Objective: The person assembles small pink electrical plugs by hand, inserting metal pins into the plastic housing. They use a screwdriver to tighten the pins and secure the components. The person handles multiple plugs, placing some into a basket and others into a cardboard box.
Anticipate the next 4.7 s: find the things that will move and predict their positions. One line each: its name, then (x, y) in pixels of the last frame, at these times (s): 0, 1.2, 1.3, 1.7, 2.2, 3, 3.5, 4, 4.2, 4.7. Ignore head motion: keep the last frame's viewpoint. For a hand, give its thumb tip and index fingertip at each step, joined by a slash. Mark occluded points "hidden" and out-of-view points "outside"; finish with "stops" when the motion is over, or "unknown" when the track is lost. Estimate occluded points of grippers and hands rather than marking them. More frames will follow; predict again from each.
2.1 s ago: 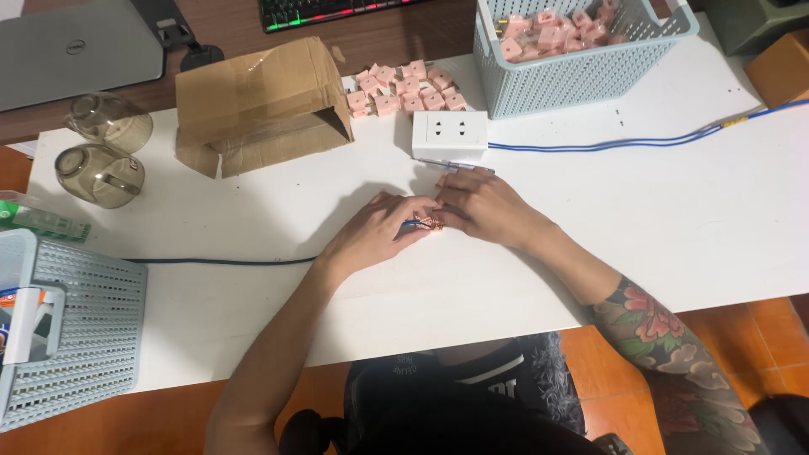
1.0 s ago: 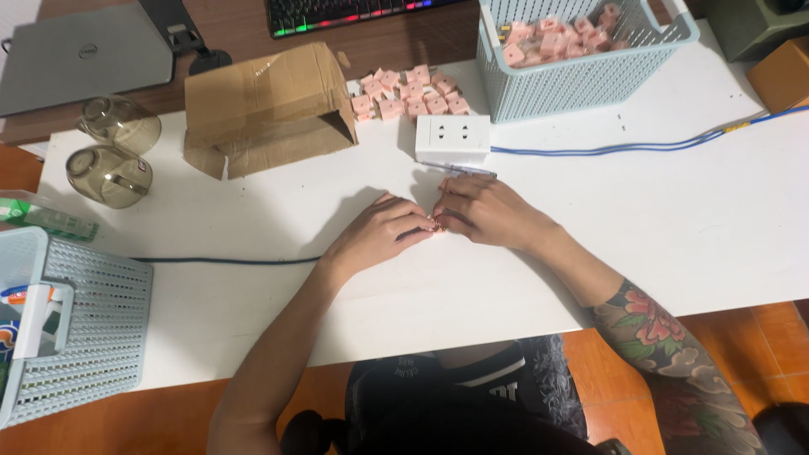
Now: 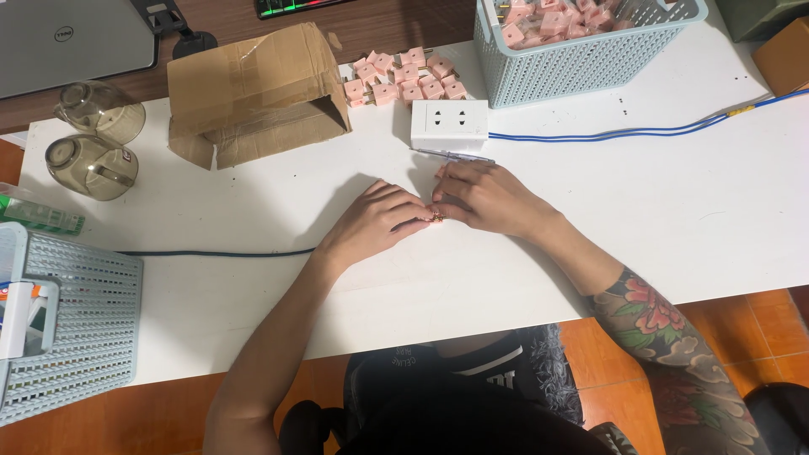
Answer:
right hand: (432, 207)/(440, 196) (434, 221)/(438, 212) (431, 222)/(438, 207) (432, 219)/(438, 206) (431, 217)/(441, 207) (433, 215)/(443, 211) (433, 217)/(441, 206) stops

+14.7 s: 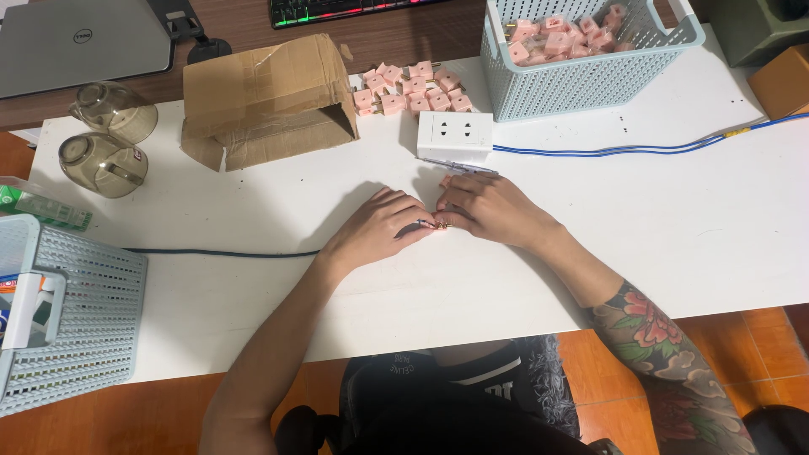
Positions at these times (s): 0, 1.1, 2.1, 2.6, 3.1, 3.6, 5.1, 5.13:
dark blue electrical cable: (278, 255) (278, 256) (276, 255) (275, 244) (276, 245) (272, 236) stops
left hand: (432, 232)/(431, 224) (427, 222)/(432, 214) (419, 218)/(429, 211) (415, 215)/(419, 190) (420, 216)/(426, 198) (419, 212)/(424, 192) (427, 217)/(421, 219) (426, 216)/(421, 218)

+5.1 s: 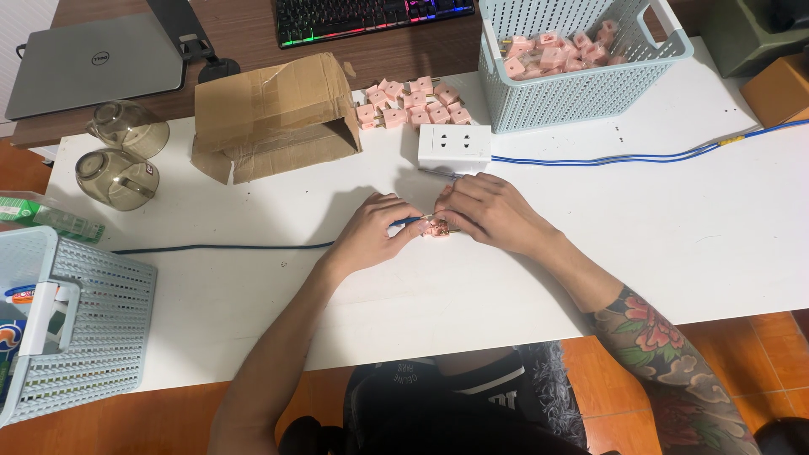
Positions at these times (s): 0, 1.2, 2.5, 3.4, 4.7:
left hand: (426, 225)/(422, 227) (419, 212)/(417, 215) (419, 211)/(419, 209) stops

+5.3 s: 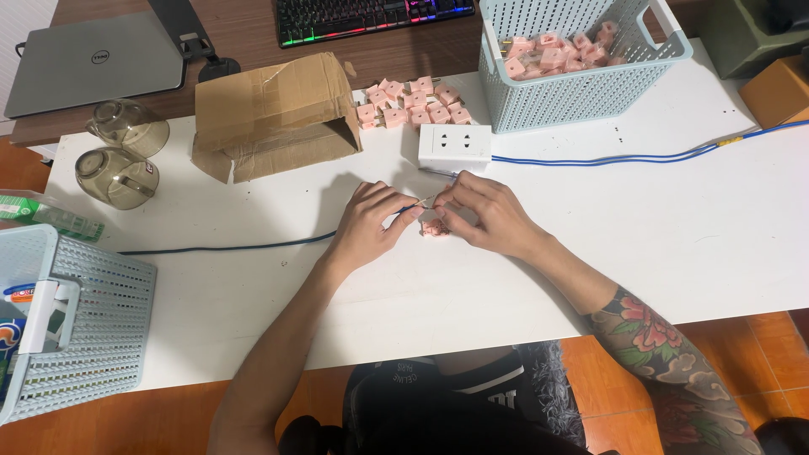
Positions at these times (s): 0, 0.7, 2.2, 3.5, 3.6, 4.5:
dark blue electrical cable: (278, 244) (280, 243) (259, 249) (273, 246) stops
clear-handled tester screwdriver: (454, 176) (454, 176) (454, 176) (458, 149) (480, 151) (455, 197)
left hand: (417, 212)/(419, 207) (417, 209)/(418, 205) (388, 216)/(391, 198) (443, 237)/(439, 218) (446, 234)/(443, 220) (445, 239)/(435, 226)
right hand: (437, 212)/(437, 204) (435, 213)/(438, 200) (447, 192)/(452, 175) (470, 167)/(476, 145) (487, 154)/(496, 138) (457, 195)/(446, 182)

